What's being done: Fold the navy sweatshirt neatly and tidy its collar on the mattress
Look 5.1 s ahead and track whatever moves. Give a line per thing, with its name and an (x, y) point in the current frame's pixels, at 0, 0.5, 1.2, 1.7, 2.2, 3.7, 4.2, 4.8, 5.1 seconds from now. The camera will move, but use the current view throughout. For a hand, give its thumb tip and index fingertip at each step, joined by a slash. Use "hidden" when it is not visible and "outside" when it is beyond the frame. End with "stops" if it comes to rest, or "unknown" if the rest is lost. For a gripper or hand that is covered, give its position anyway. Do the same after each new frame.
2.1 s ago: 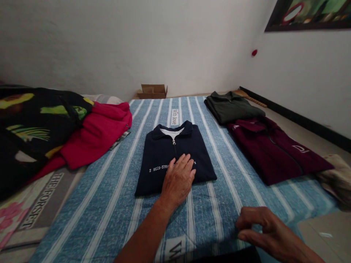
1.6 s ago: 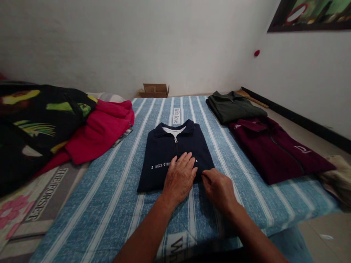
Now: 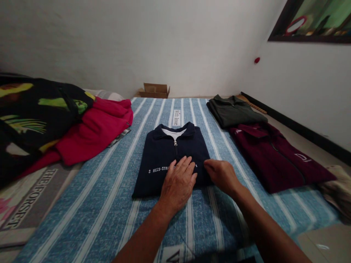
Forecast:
right hand: (207, 165)/(204, 169) (204, 163)/(204, 168) (231, 220)/(239, 226) (235, 259)/outside (225, 244)/(222, 259) (201, 162)/(197, 164) (195, 153)/(194, 153) (196, 153)/(196, 155) (198, 152)/(196, 153)

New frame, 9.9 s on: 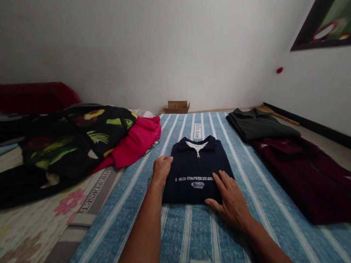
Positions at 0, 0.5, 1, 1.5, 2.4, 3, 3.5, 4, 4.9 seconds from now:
left hand: (173, 158)/(173, 159) (175, 161)/(175, 164) (182, 160)/(179, 163) (183, 163)/(180, 161) (183, 161)/(180, 160) (185, 150)/(182, 148) (208, 141)/(206, 142) (207, 141)/(206, 141) (207, 140)/(208, 137)

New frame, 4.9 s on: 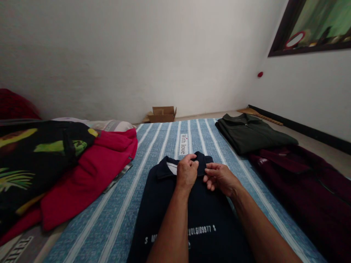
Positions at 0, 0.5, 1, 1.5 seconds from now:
left hand: (197, 162)/(198, 157) (202, 171)/(204, 160) stops

